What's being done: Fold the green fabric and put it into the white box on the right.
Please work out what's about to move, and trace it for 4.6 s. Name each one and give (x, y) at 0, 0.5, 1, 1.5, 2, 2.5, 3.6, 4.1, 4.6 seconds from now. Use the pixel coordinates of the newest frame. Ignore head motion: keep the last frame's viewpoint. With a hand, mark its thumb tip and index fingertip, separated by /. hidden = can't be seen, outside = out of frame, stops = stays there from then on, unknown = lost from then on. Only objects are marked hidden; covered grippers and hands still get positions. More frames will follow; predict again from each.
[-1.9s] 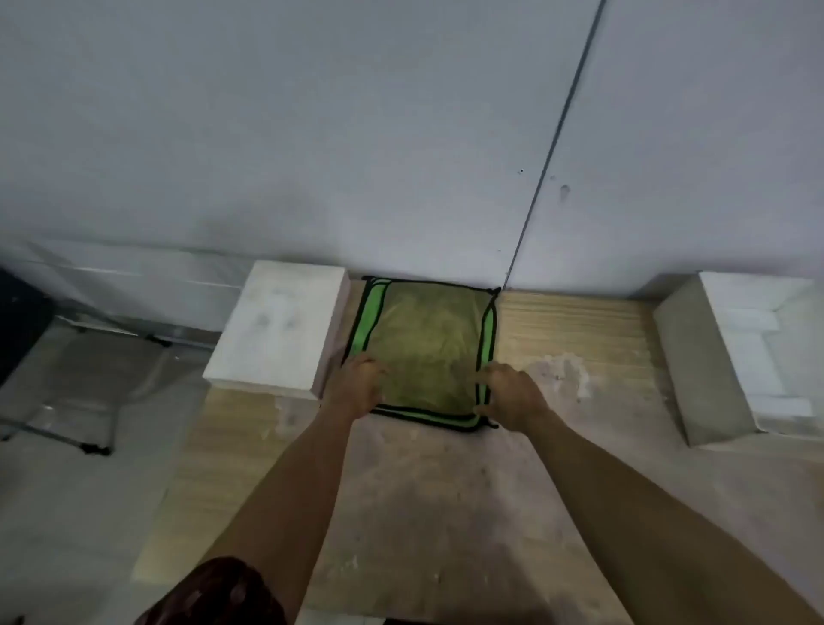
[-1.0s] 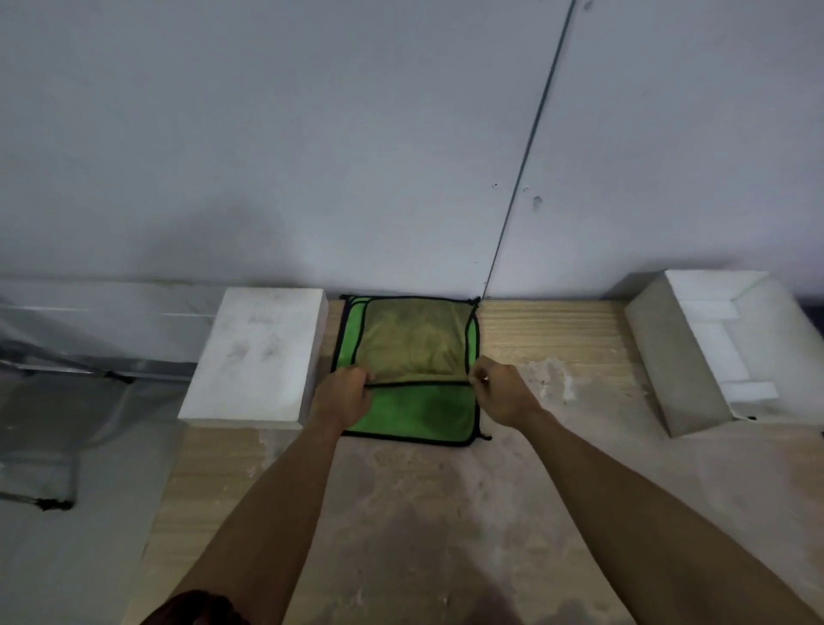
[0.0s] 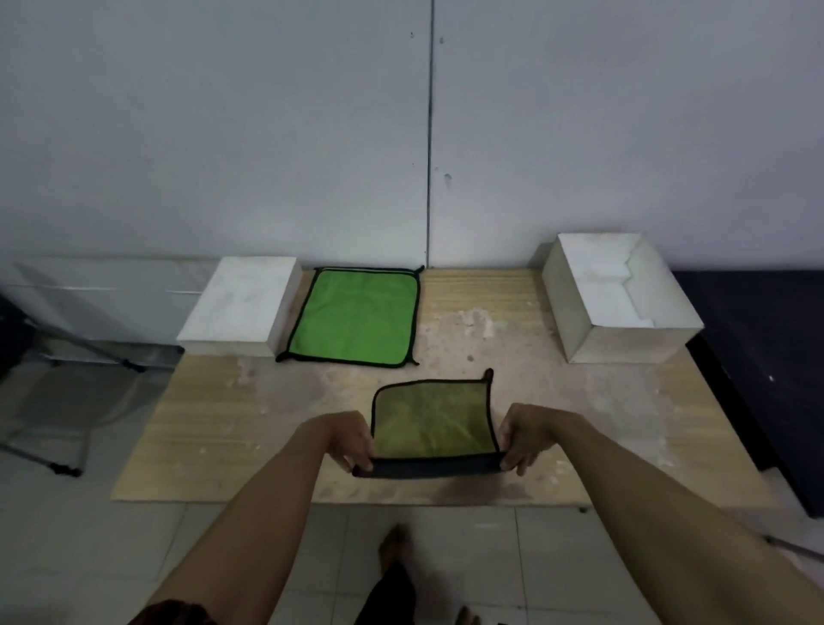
olive-green cloth with dark backing: (434, 432) (434, 426) (429, 420) (428, 418) (458, 413) (470, 414) (462, 415) (465, 403) (462, 381)
left hand: (367, 467)/(369, 459) (380, 402)/(377, 396) (388, 409)/(367, 396) (385, 440)/(380, 445) (444, 428)/(448, 401) (508, 444)/(503, 407) (442, 475)/(443, 448) (444, 410)/(446, 406) (439, 369)/(437, 362)
right hand: (509, 468)/(511, 457) (493, 399)/(492, 395) (476, 402)/(477, 388) (461, 445)/(457, 421) (496, 454)/(491, 430) (509, 445)/(507, 433) (477, 441)/(479, 416) (496, 440)/(495, 425) (488, 383)/(485, 364)

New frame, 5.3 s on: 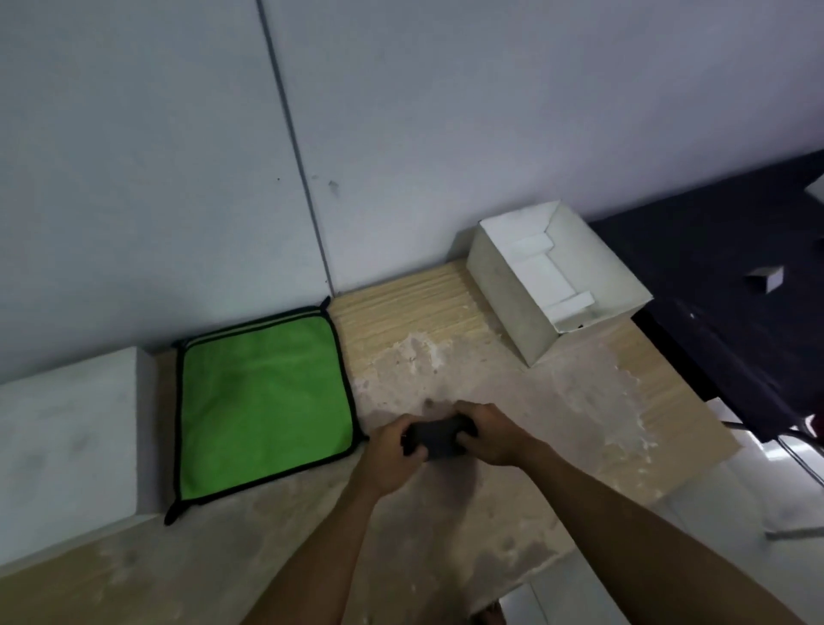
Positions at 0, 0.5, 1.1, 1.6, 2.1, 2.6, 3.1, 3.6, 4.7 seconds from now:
olive-green cloth with dark backing: (439, 437) (507, 306) (584, 256) (553, 291) stops
green cloth with grey backing: (264, 406) (264, 406) (264, 406) (264, 406) (264, 406) (264, 406) (264, 406) (264, 406) (289, 450)
left hand: (423, 447)/(427, 426) (483, 322)/(479, 297) (556, 271)/(556, 258) (535, 298)/(527, 292) (542, 301)/(529, 291) (532, 227)/(512, 184) (390, 311)/(352, 248) (242, 481)/(233, 438) (224, 574)/(234, 560)
right hand: (461, 435)/(455, 424) (529, 327)/(529, 302) (596, 263)/(597, 250) (570, 291)/(557, 289) (577, 294)/(551, 283) (555, 216)/(549, 182) (427, 268)/(424, 223) (336, 444)/(327, 407) (385, 488)/(393, 487)

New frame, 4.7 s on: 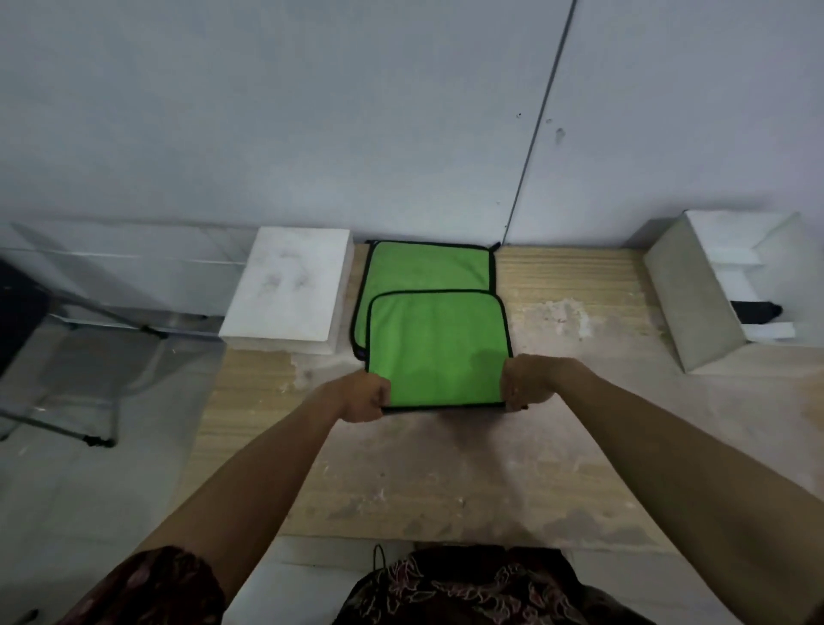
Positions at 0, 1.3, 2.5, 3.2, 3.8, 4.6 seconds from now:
green cloth with grey backing: (436, 350) (445, 413) (485, 398) (483, 406) (479, 375) (506, 378)
left hand: (374, 410)/(380, 406) (381, 390)/(363, 376) (538, 438)/(509, 398) (467, 456)/(470, 436) (450, 356)/(438, 350) (488, 356)/(473, 335)
right hand: (513, 409)/(523, 409) (486, 384)/(496, 356) (503, 478)/(538, 423) (516, 454)/(499, 411) (502, 376)/(510, 369) (538, 387)/(524, 351)

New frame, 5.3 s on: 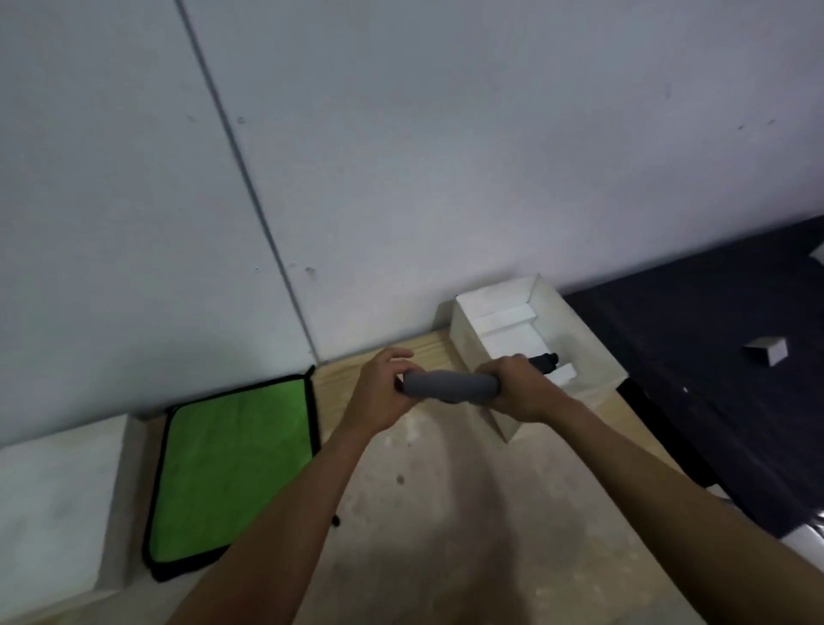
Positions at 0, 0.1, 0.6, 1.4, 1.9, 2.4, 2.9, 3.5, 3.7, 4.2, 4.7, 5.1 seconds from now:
green cloth with grey backing: (449, 385) (479, 362) (530, 330) (519, 361) (522, 366) (525, 347) stops
left hand: (431, 400)/(423, 374) (458, 372)/(450, 357) (505, 339)/(503, 328) (506, 374)/(503, 365) (514, 388)/(499, 366) (514, 357)/(504, 328) (462, 343)/(430, 298) (261, 477)/(233, 432) (214, 522)/(201, 486) (163, 578)/(174, 550) (155, 551)/(165, 545) (151, 576)/(147, 571)
right hand: (476, 400)/(477, 391) (507, 378)/(506, 366) (561, 328)/(553, 325) (561, 359)/(539, 355) (554, 375)/(538, 362) (536, 342)/(519, 312) (489, 322)/(491, 265) (312, 465)/(313, 401) (284, 510)/(287, 456) (298, 525)/(298, 504) (300, 505)/(301, 504) (303, 518)/(313, 515)

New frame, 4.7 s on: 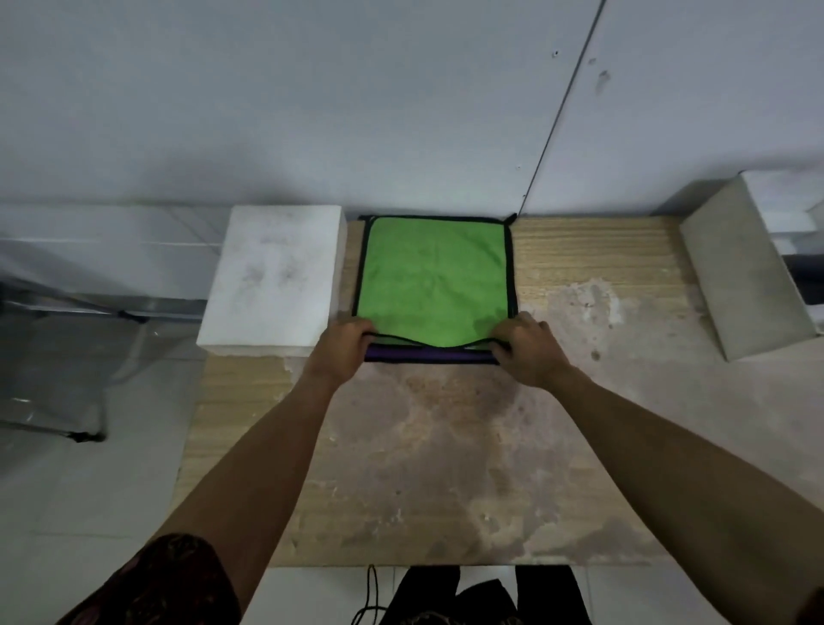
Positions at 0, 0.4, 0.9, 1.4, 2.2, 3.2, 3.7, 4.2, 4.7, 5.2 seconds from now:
green cloth with grey backing: (434, 281) (440, 300) (468, 456) (454, 448) (445, 455) (483, 428) (490, 427) (486, 432) (510, 427) (513, 421)
left hand: (367, 336)/(372, 335) (375, 353)/(373, 348) (402, 464)/(386, 476) (368, 433)/(357, 443) (389, 519)/(349, 519) (541, 474)/(511, 434) (488, 450)/(492, 414) (426, 430)/(457, 414) (491, 396)/(489, 382) (514, 396)/(506, 375)
right hand: (495, 344)/(492, 344) (518, 355)/(527, 356) (554, 473)/(585, 469) (525, 391)/(526, 392) (500, 431)/(515, 389) (500, 528)/(526, 446) (478, 518)/(497, 439) (483, 494)/(490, 471) (551, 469)/(549, 473) (482, 470)/(523, 423)

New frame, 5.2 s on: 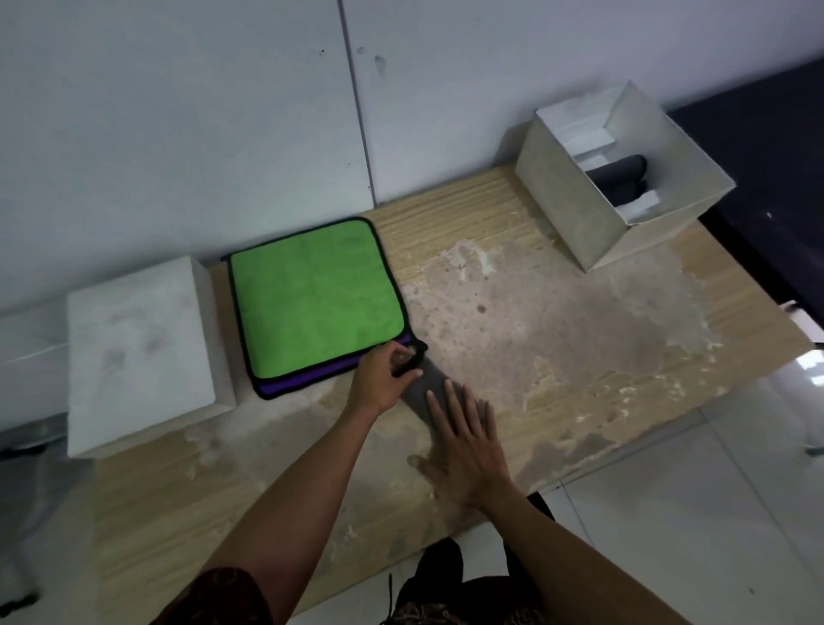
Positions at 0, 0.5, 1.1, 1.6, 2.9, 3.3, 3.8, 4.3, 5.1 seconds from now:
green cloth with grey backing: (433, 393) (430, 388) (488, 346) (598, 213) (586, 149) (586, 170) (588, 183) (592, 187) (649, 130)
left hand: (420, 371)/(408, 355) (405, 409)/(426, 367) (478, 326)/(454, 332) (584, 192)/(535, 218) (565, 153)/(543, 159) (591, 156)/(574, 170) (587, 168)/(576, 182) (592, 164)/(568, 193) (644, 113)/(588, 69)
right hand: (412, 451)/(436, 391) (452, 421)/(442, 384) (496, 343)/(514, 332) (615, 193)/(631, 202) (608, 137)/(617, 132) (595, 154)/(605, 154) (594, 162)/(596, 173) (596, 164)/(612, 181) (642, 118)/(670, 57)

